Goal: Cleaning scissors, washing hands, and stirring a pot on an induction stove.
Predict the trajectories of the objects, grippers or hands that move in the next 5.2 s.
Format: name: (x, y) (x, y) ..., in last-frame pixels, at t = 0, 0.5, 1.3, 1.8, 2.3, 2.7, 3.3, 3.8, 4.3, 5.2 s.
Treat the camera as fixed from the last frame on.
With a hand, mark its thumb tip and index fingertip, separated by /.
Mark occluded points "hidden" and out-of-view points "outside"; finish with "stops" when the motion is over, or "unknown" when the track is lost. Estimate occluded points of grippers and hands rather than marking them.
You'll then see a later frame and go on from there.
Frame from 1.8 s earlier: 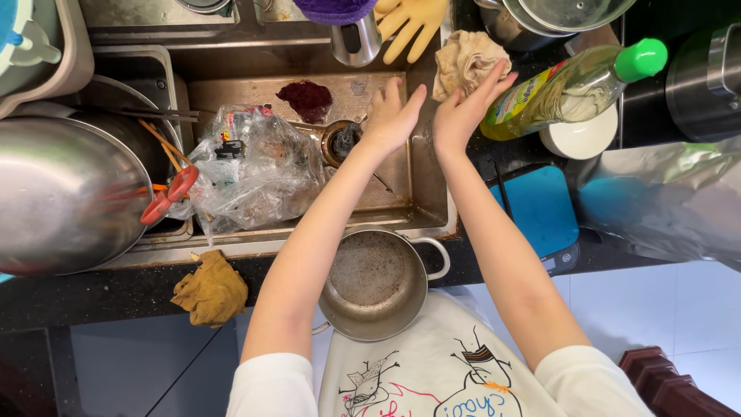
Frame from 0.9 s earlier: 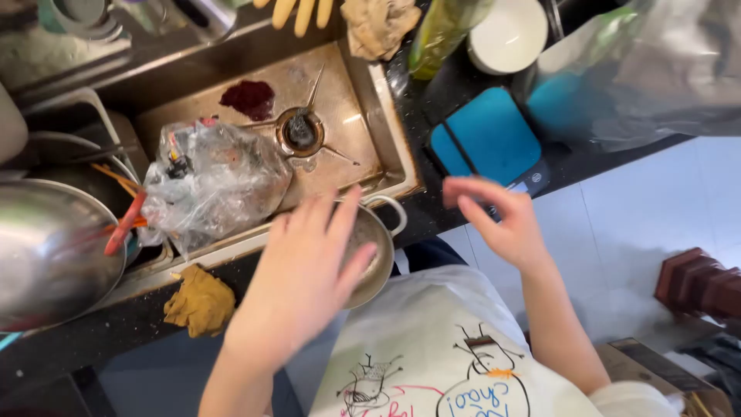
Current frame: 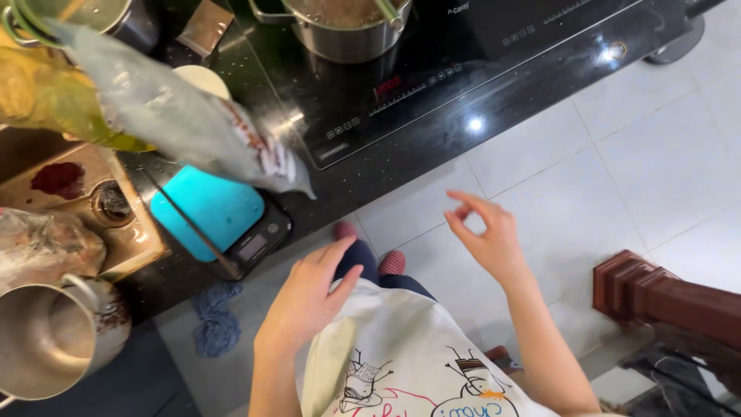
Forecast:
steel whisk: (386, 9) (401, 39) (461, 52) (464, 51) (459, 50) (478, 35) (462, 69) (433, 35) (474, 59) (481, 63)
left hand: (359, 271)/(352, 240) (379, 239)/(366, 209) (393, 225)/(376, 192) (396, 207)/(383, 174) (385, 195)/(376, 171) stops
right hand: (449, 216)/(448, 193) (411, 90)/(420, 66) (534, 34)/(546, 47) (525, 49)/(534, 40) (475, 61)/(503, 36) (507, 21)/(503, 22) (495, 54)/(490, 58) (445, 48)/(446, 27) (511, 52)/(513, 52) (540, 77)/(556, 43)

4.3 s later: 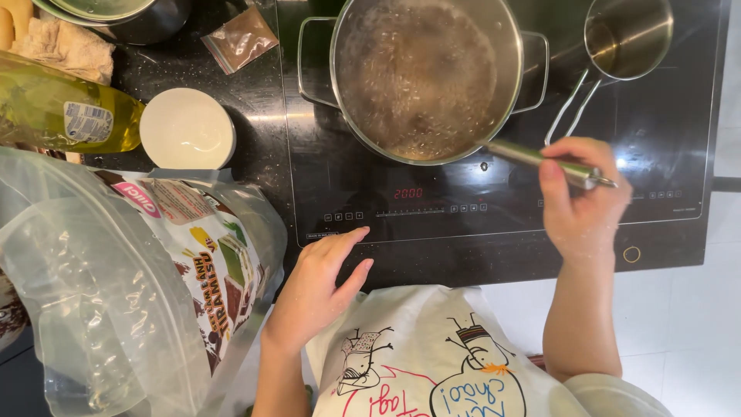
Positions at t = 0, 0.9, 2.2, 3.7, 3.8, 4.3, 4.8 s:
steel whisk: (504, 151) (510, 163) (492, 157) (505, 120) (497, 125) (511, 106) (511, 89)
left hand: (368, 264)/(364, 231) (368, 261)/(363, 228) (156, 308)/(55, 305) (244, 405)/(143, 379) (257, 413)/(162, 379) (228, 398)/(172, 380) (145, 199)/(130, 195)
right hand: (543, 163)/(544, 162) (562, 203)/(591, 181) (521, 187)/(540, 175) (524, 158)/(534, 142) (511, 162)/(521, 147) (524, 128)/(529, 111) (525, 123)/(530, 102)

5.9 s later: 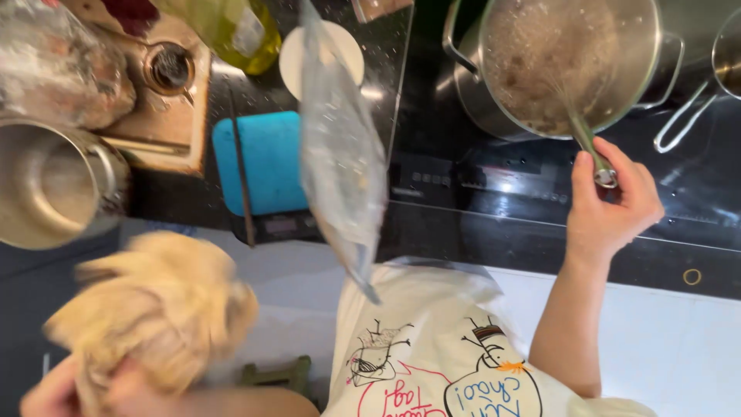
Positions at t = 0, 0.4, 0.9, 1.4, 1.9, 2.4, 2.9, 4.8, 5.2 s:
beige crumpled cloth: (156, 313) (401, 296) (393, 169) (393, 236) (394, 160) (298, 386) (191, 146) outside outside
steel whisk: (579, 127) (551, 131) (548, 136) (547, 134) (548, 138) (548, 128) (569, 123) (567, 121) (543, 149)
left hand: (116, 353)/(100, 361) (366, 300)/(360, 281) (419, 208)/(422, 180) (404, 256)/(417, 235) (415, 187)/(425, 156) outside/(283, 402) (178, 147)/(166, 131) (429, 373)/(427, 369) (474, 320)/(465, 280)
right hand: (586, 162)/(597, 147) (549, 164)/(563, 151) (540, 169)/(556, 153) (546, 168)/(560, 157) (545, 172)/(561, 156) (548, 157)/(572, 141) (567, 145)/(597, 142) (581, 134)/(588, 124) (574, 151)/(567, 145)

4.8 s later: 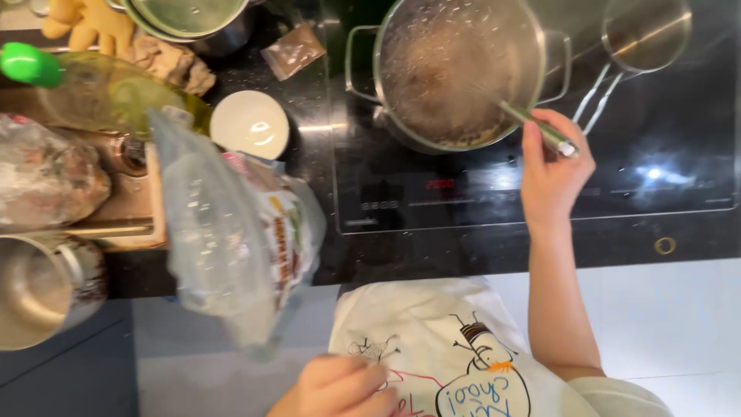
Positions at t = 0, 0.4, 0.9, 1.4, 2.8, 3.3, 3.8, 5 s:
steel whisk: (515, 112) (495, 145) (526, 89) (500, 141) (480, 93) (545, 125) (587, 134) (530, 148)
left hand: (409, 389)/(407, 385) (444, 330)/(428, 293) (429, 305)/(414, 273) (428, 291)/(412, 257) (426, 280)/(410, 246) (424, 277)/(407, 245) (419, 275)/(404, 244) (416, 271)/(400, 241)
right hand: (531, 123)/(535, 112) (524, 141)/(517, 136) (540, 94)/(544, 91) (516, 137)/(512, 131) (502, 102)/(496, 96) (584, 113)/(569, 124) (690, 149)/(676, 150) (561, 164)/(562, 151)

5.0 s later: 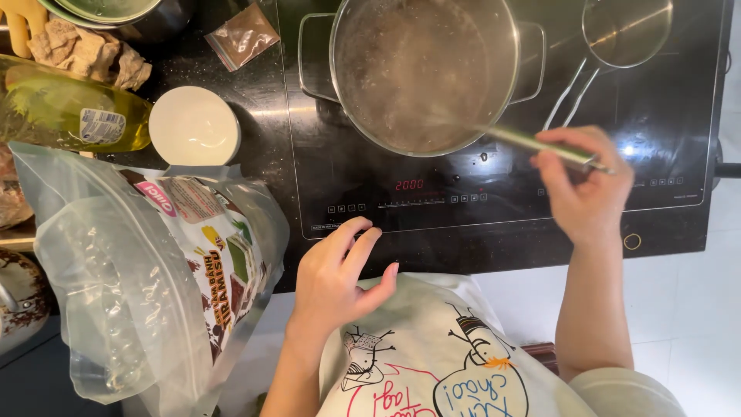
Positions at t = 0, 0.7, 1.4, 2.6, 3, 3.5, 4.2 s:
steel whisk: (509, 136) (522, 126) (514, 145) (559, 114) (571, 113) (551, 127) (523, 126)
left hand: (391, 264)/(374, 233) (391, 264)/(374, 234) (401, 284)/(382, 258) (399, 296)/(380, 274) (406, 279)/(388, 257) (412, 267)/(395, 244) (413, 264)/(396, 239)
right hand: (540, 152)/(542, 139) (554, 149)/(558, 142) (540, 156)/(546, 144) (606, 70)/(607, 82) (668, 101)/(647, 107) (577, 126)/(583, 119) (557, 148)/(576, 132)

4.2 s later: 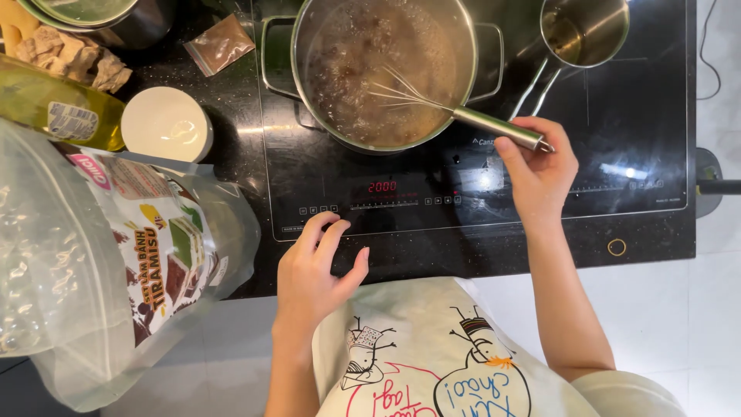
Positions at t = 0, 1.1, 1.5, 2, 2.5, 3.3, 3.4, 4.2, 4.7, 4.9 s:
left hand: (364, 250)/(346, 226) (364, 246)/(344, 218) (330, 254)/(320, 188) (319, 255)/(307, 189) (325, 257)/(309, 192) (320, 259)/(312, 196) (320, 260)/(311, 196) (321, 261)/(313, 197) (323, 261)/(313, 198) (328, 258)/(312, 198)
right hand: (503, 138)/(519, 121) (469, 228)/(468, 189) (483, 249)/(494, 181) (483, 246)/(485, 183) (475, 247)/(479, 185) (478, 245)/(477, 184) (479, 245)/(478, 185) (509, 242)/(499, 181) (505, 242)/(499, 180) (496, 214)/(541, 162)

